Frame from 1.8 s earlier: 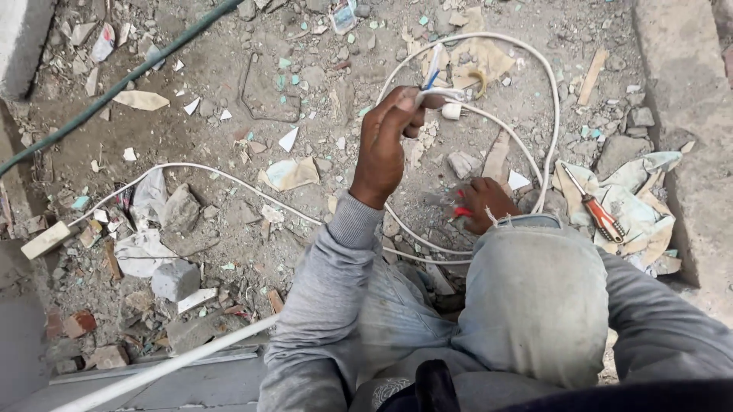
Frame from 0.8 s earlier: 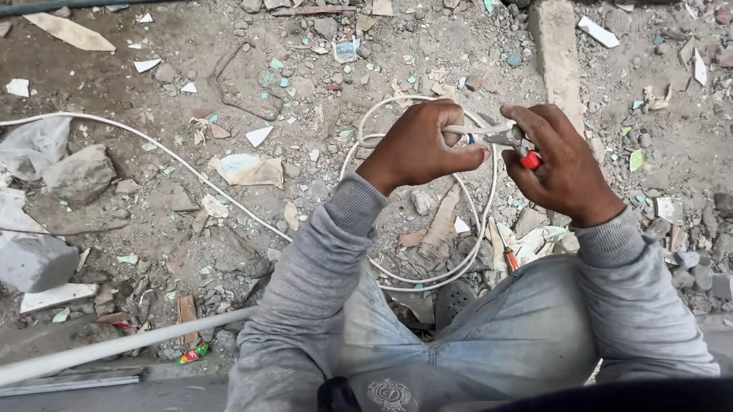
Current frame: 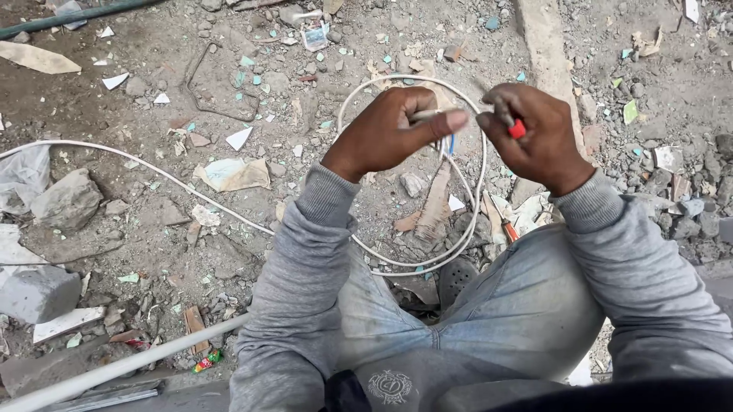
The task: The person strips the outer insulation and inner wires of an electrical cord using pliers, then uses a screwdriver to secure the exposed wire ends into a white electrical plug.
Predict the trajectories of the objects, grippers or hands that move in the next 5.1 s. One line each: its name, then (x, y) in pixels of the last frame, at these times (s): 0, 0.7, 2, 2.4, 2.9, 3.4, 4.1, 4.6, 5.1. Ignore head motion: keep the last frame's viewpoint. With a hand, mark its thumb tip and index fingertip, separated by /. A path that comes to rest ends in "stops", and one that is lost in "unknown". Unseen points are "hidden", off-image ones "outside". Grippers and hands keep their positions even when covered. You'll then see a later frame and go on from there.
white electrical cord: (467, 189) (467, 182) (469, 179) (470, 182) (464, 174) (464, 177) (468, 180) hidden hidden
red-handled cutting pliers: (506, 116) (523, 126) (507, 98) (538, 80) (558, 65) (508, 81) (500, 90) (514, 160) (523, 204)
left hand: (455, 128)/(424, 138) (448, 110)/(450, 126) (448, 88)/(464, 100) (452, 94)/(464, 103) (448, 89)/(454, 72) (459, 97)/(464, 82) (443, 95)/(449, 83) unknown
right hand: (479, 123)/(486, 96) (481, 138)/(487, 104) (472, 128)/(477, 98) (496, 115)/(503, 84) (528, 78)/(550, 33) (507, 83)/(514, 43) (500, 88)/(508, 71) (500, 142)/(492, 136) (530, 179)/(504, 182)

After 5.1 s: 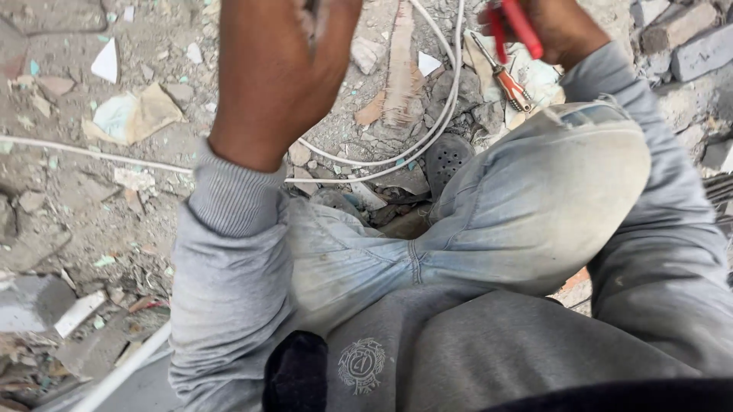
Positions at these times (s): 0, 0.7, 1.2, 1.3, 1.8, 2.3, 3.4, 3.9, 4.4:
red-handled cutting pliers: (511, 23) (369, 87) stops
orange flag-patterned screwdriver: (506, 80) (496, 63) (561, 94) (601, 67) hidden hidden (312, 140) (342, 102) (337, 124)
right hand: outside (491, 92)/(503, 76) (561, 110)/(568, 112) (599, 94)/(604, 92) outside (354, 36)/outside (377, 88)/(359, 57) (368, 89)/(363, 56) (372, 59)/(363, 27)

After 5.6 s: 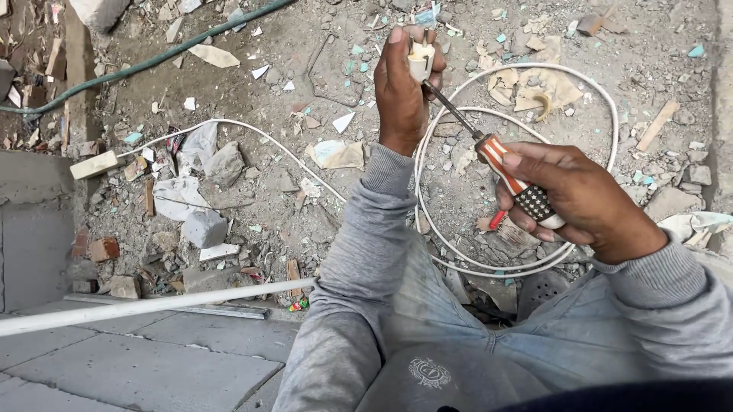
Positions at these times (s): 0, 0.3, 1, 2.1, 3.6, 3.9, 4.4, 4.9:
orange flag-patterned screwdriver: (495, 154) (490, 159) (491, 151) (493, 133) (499, 120) (514, 121) (545, 105) (528, 93)
white electrical plug: (419, 61) (418, 63) (419, 62) (440, 54) (415, 49) (420, 47) (445, 46) hidden
left hand: (388, 35)/(422, 36) (390, 38)/(421, 43) (393, 39)/(424, 44) (417, 42)/(435, 38) (402, 45)/(418, 42) (406, 49)/(422, 47) (418, 28)/(442, 33) (453, 51)/(445, 74)
right hand: (512, 157)/(483, 158) (505, 160)/(479, 160) (500, 154)/(479, 163) (512, 159)/(512, 155) (537, 132)/(525, 138) (516, 161)/(531, 136) (619, 108)/(595, 117) (582, 117)/(590, 94)

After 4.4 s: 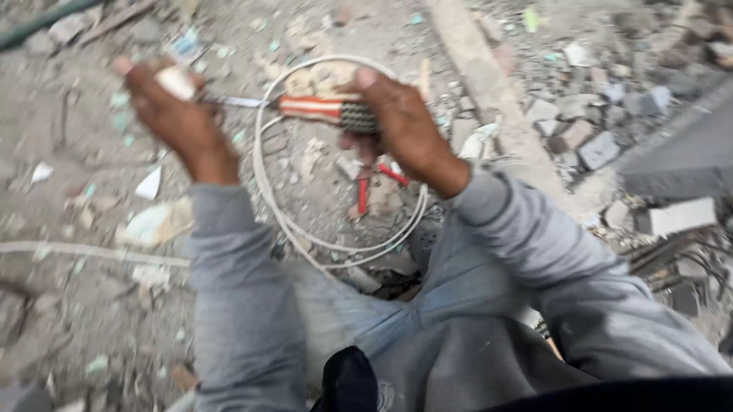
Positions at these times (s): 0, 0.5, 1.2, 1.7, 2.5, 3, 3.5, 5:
orange flag-patterned screwdriver: (304, 108) (280, 103) (280, 108) (302, 118) (331, 123) (340, 119) (346, 111) (356, 102)
white electrical plug: (176, 82) hidden hidden hidden (234, 92) (251, 91) (267, 90) (275, 87)
left hand: (128, 73)/(165, 69) (192, 84)/(197, 110) (190, 76)/(205, 92) (200, 78)/(212, 89) (214, 76)/(233, 84) (243, 80)/(249, 81) (250, 77)/(263, 78) (249, 71)/(280, 74)
right hand: (358, 89)/(348, 102) (335, 108)/(330, 85) (319, 124)/(323, 93) (323, 143)/(335, 108) (333, 139)/(350, 118) (344, 130)/(352, 116) (346, 125)/(362, 104) (358, 114)/(367, 103)

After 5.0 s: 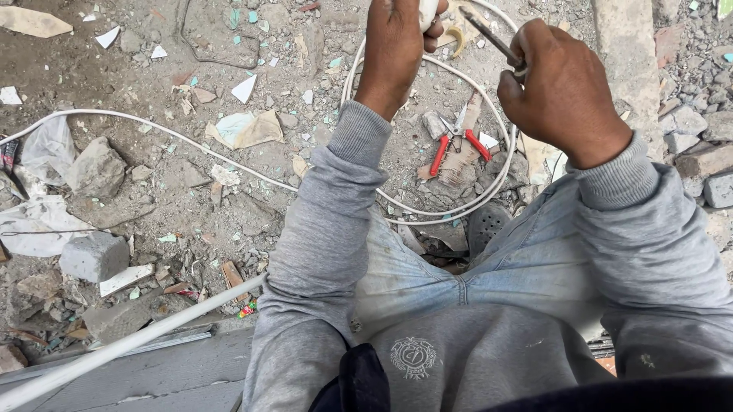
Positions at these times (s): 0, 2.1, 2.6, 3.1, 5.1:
orange flag-patterned screwdriver: (512, 57) (460, 142) (493, 122) (464, 116) (499, 47)
white electrical plug: (427, 11) hidden hidden hidden (363, 7)
right hand: (507, 72)/(525, 63) (414, 106)/(426, 117) (456, 65)/(460, 86) (438, 48)/(436, 72) (490, 85)/(494, 13)

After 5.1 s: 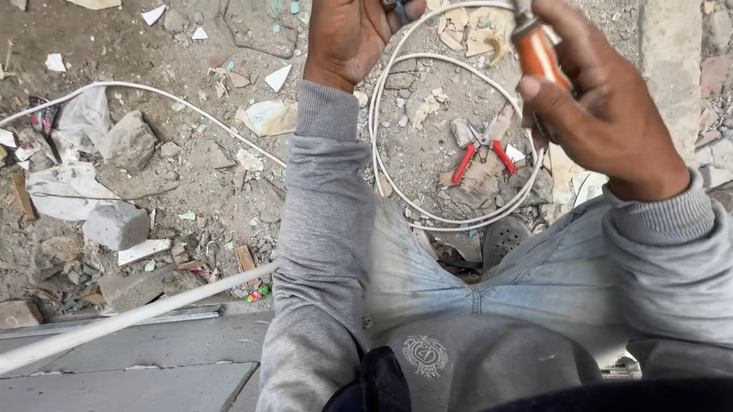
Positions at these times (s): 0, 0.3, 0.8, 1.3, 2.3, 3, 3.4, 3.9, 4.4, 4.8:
orange flag-patterned screwdriver: (536, 51) (493, 78) (479, 92) (480, 95) (494, 82) (496, 88) (497, 88) (490, 87) (483, 96) (491, 91)
white electrical plug: (397, 6) outside outside outside (410, 4) (413, 11) (391, 6) (393, 7) (411, 4) (419, 5)
right hand: (523, 90)/(533, 16) (497, 118)/(504, 65) (483, 134)/(483, 81) (502, 100)/(474, 87) (501, 109)/(531, 90) (505, 110)/(528, 95) (509, 112)/(525, 76) (503, 113)/(509, 76) (487, 115)/(491, 93) (499, 117)/(524, 100)

